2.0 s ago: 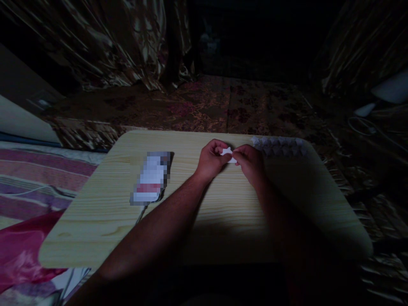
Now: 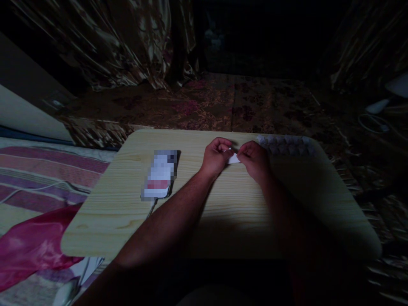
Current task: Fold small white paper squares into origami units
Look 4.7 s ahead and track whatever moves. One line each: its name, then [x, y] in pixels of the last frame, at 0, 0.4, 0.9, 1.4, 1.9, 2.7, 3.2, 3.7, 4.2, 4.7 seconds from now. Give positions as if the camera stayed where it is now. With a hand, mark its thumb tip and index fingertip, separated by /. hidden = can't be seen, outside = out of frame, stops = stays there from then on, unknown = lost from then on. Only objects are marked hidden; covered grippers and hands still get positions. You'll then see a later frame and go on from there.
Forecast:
left hand: [235, 152]/[230, 145] [234, 153]/[230, 146] [235, 153]/[231, 147] [236, 154]/[230, 147] [237, 154]/[233, 147] [235, 153]/[232, 148] [234, 153]/[235, 149] [239, 153]/[238, 151] [233, 148]/[230, 144] [239, 154]/[236, 147]

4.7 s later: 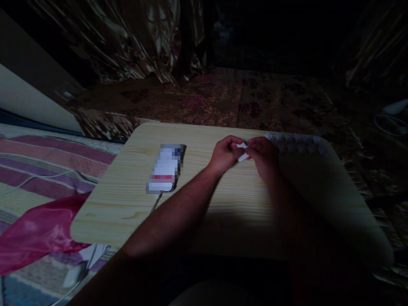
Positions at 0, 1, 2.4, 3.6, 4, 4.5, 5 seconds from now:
right hand: [244, 149]/[249, 143] [244, 148]/[246, 147] [246, 150]/[242, 147] [246, 147]/[246, 143] stops

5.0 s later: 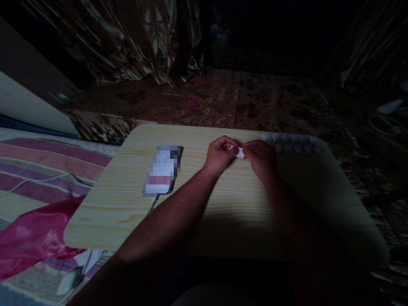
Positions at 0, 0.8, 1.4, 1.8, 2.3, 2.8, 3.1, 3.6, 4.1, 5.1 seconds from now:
left hand: [240, 150]/[236, 147] [241, 152]/[237, 148] [244, 154]/[239, 143] [243, 152]/[236, 142] [244, 152]/[237, 141] [247, 155]/[240, 144] [247, 155]/[240, 145] [247, 157]/[241, 145] [247, 158]/[241, 145] [244, 156]/[240, 145]

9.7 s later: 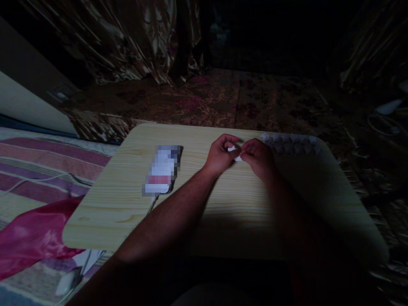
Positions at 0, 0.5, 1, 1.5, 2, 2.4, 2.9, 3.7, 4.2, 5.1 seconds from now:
right hand: [240, 154]/[243, 149] [240, 155]/[242, 150] [241, 155]/[242, 150] [241, 153]/[244, 149] [243, 150]/[248, 145] [243, 150]/[248, 145] [243, 150]/[248, 142] [243, 152]/[245, 147] [242, 151]/[243, 150] [244, 152]/[243, 150]

